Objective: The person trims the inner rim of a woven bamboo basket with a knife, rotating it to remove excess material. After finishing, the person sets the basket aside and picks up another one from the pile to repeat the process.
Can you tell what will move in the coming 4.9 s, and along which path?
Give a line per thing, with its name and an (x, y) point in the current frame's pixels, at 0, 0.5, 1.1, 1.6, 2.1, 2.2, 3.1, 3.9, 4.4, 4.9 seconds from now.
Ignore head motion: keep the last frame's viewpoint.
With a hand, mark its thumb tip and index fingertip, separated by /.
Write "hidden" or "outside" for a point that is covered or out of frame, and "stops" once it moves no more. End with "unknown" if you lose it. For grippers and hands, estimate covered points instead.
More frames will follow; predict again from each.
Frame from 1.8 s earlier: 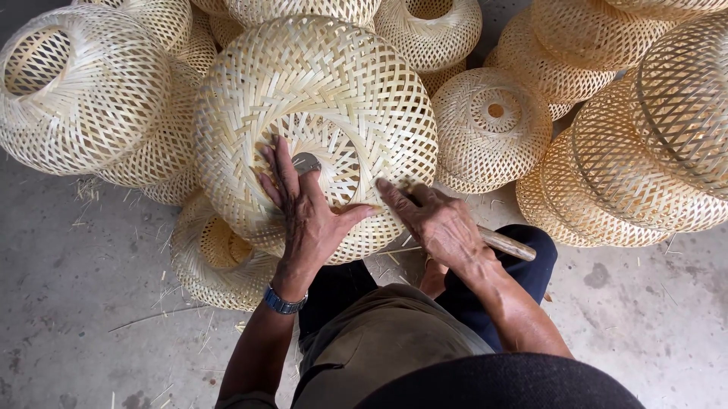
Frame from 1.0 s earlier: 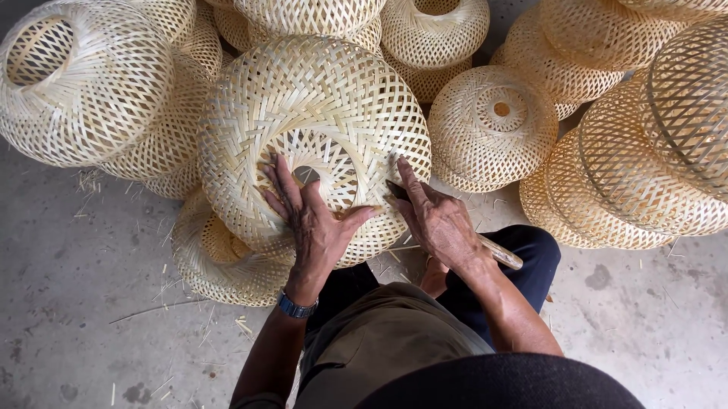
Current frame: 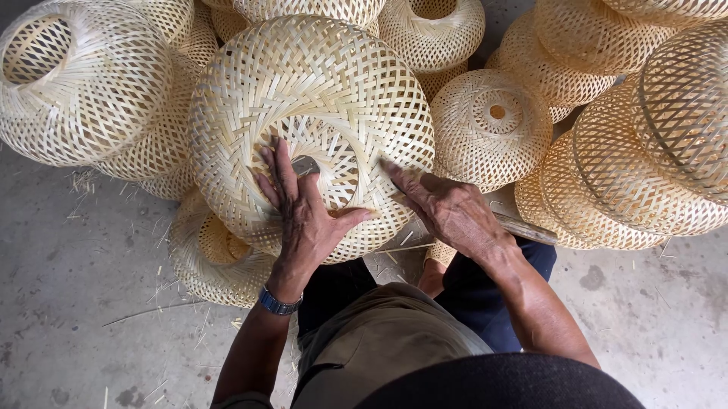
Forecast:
large round woven bamboo basket: (312, 139) (310, 141) (316, 144) (313, 139) (303, 124) (302, 122) (324, 134) (304, 116) (320, 127) (321, 124)
knife with long wooden handle: (487, 218) (428, 262) (443, 226) (441, 220) (460, 228) (460, 228) (487, 228) (466, 228) (450, 244) (494, 221)
left hand: (373, 215)/(316, 173) (371, 205)/(312, 174) (375, 204)/(315, 176) (371, 215)/(319, 179) (371, 213)/(320, 175) (372, 214)/(321, 178) (378, 217)/(331, 179) (379, 206)/(326, 173) (381, 200)/(324, 170) (381, 207)/(322, 168)
right hand: (401, 203)/(389, 161) (379, 255)/(357, 240) (403, 207)/(421, 159) (406, 207)/(427, 159) (402, 212)/(417, 160) (401, 211)/(416, 160) (426, 216)/(396, 184) (398, 209)/(406, 156) (390, 217)/(376, 190) (474, 198)/(493, 161)

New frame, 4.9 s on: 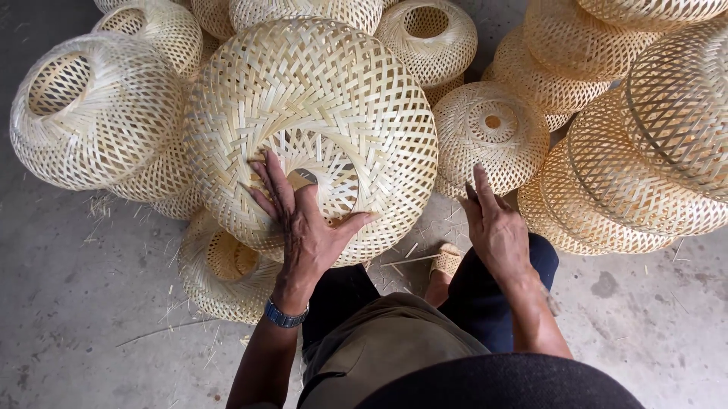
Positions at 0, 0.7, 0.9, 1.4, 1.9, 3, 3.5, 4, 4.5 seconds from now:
large round woven bamboo basket: (311, 143) (316, 129) (319, 136) (320, 140) (296, 134) (307, 139) (306, 128) (297, 155) (282, 136)
knife with long wooden handle: (487, 223) (464, 241) (449, 235) (441, 236) (480, 228) (462, 230) (448, 234) (516, 178) (440, 239)
left hand: (374, 217)/(315, 184) (361, 225)/(304, 190) (359, 225)/(303, 192) (342, 199)/(303, 188) (354, 200)/(306, 176) (360, 204)/(317, 177) (362, 191)/(318, 169) (357, 188)/(306, 176) (366, 195)/(317, 185)
right hand: (466, 202)/(480, 165) (446, 198)/(453, 170) (406, 218)/(433, 163) (402, 221)/(431, 169) (410, 226)/(404, 179) (400, 229)/(372, 206) (392, 203)/(384, 175) (496, 146)/(506, 117) (380, 218)/(393, 167)

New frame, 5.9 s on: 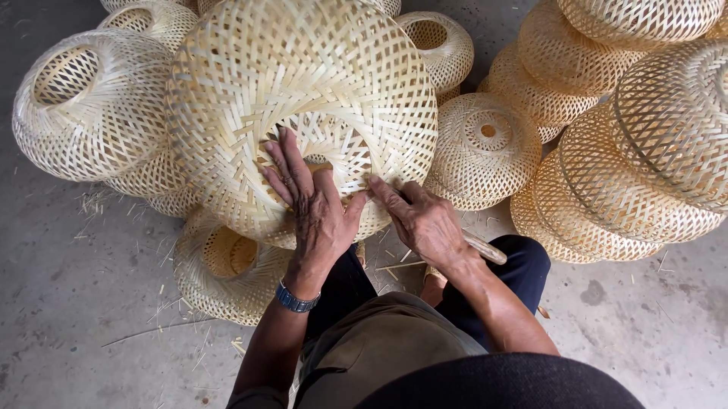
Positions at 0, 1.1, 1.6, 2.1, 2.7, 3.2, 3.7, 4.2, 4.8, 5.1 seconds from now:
large round woven bamboo basket: (301, 118) (329, 138) (352, 182) (337, 149) (305, 150) (309, 143) (307, 139) (328, 160) (341, 152) (340, 140)
knife with long wooden handle: (447, 227) (485, 207) (476, 216) (470, 248) (450, 270) (430, 233) (433, 240) (469, 190) (503, 175) (445, 233)
left hand: (365, 193)/(329, 177) (365, 212)/(339, 185) (361, 246)/(343, 212) (354, 210)/(329, 183) (356, 201)/(318, 179) (371, 204)/(332, 186) (373, 208)/(338, 188) (359, 216)/(330, 188) (352, 214)/(329, 185) (351, 206)/(324, 182)
right hand: (389, 209)/(373, 177) (426, 216)/(381, 203) (413, 192)/(394, 180) (456, 196)/(447, 209) (458, 220)/(435, 225) (393, 226)/(410, 178) (384, 217)/(381, 177) (408, 206)/(367, 191) (469, 130)/(493, 110) (422, 205)/(422, 183)

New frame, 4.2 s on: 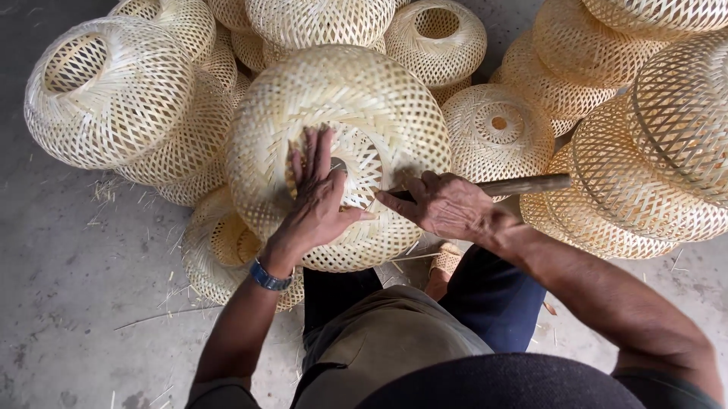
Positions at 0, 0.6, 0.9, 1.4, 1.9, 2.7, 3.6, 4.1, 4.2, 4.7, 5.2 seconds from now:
large round woven bamboo basket: (338, 157) (351, 149) (351, 137) (344, 141) (329, 130) (318, 122) (330, 128) (318, 130) (320, 128) (322, 125) (323, 131)
knife with long wooden handle: (480, 190) (516, 176) (454, 233) (450, 230) (457, 240) (443, 223) (442, 239) (483, 233) (480, 236) (460, 227) (431, 259)
left hand: (368, 214)/(339, 185) (361, 211)/(339, 182) (360, 204)/(334, 179) (364, 188)/(329, 181) (359, 178)/(318, 172) (363, 177)/(319, 175) (363, 180)/(319, 178) (358, 179)/(316, 180) (360, 180)/(317, 179) (367, 186)/(317, 180) (364, 184)/(317, 177)
right hand: (417, 205)/(377, 189) (482, 129)/(507, 108) (431, 204)/(432, 182) (422, 203)/(428, 174) (451, 194)/(443, 170) (413, 195)/(439, 155) (389, 222)/(388, 188) (458, 196)/(466, 170) (438, 204)/(446, 173) (409, 202)/(424, 156) (379, 247)/(357, 233)

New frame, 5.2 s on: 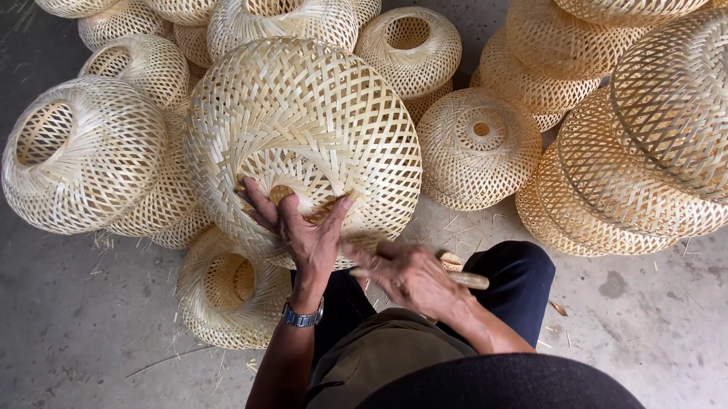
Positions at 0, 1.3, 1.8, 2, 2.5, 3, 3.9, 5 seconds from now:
knife with long wooden handle: (425, 272) (431, 275) (450, 235) (451, 234) (454, 235) (479, 252) (432, 265) (456, 271)
left hand: (351, 202)/(302, 200) (339, 194)/(296, 199) (343, 194)/(296, 193) (345, 195)/(295, 192) (347, 196)/(299, 194) (329, 187)/(296, 192) (292, 180)/(289, 174) (258, 183)/(244, 153)
right hand: (372, 265)/(348, 253) (388, 253)/(361, 242) (389, 223)/(390, 172) (389, 222)/(390, 170) (388, 221)/(376, 186) (453, 192)/(462, 167) (415, 226)/(417, 192) (431, 216)/(433, 196)

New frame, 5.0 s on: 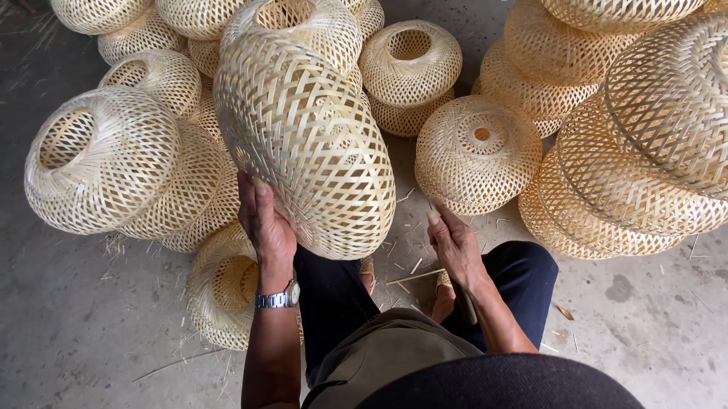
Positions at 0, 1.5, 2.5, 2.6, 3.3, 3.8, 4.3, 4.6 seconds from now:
large round woven bamboo basket: (305, 144) (304, 137) (295, 140) (289, 141) (300, 156) (313, 172) stops
knife with long wooden handle: (455, 270) (429, 242) (435, 241) (437, 241) (435, 236) (424, 247) (438, 256) (450, 234)
left hand: (262, 184)/(249, 157) (300, 194)/(282, 178) (327, 202)/(274, 186) (329, 199)/(273, 188) (324, 206)/(286, 197) (336, 210)/(295, 202) (322, 220)/(288, 211) (307, 224)/(282, 208)
right hand: (430, 217)/(432, 198) (398, 215)/(408, 180) (393, 220)/(410, 181) (405, 210)/(412, 186) (404, 208)/(419, 168) (386, 224)/(402, 182) (439, 206)/(423, 194) (419, 228)/(423, 183)

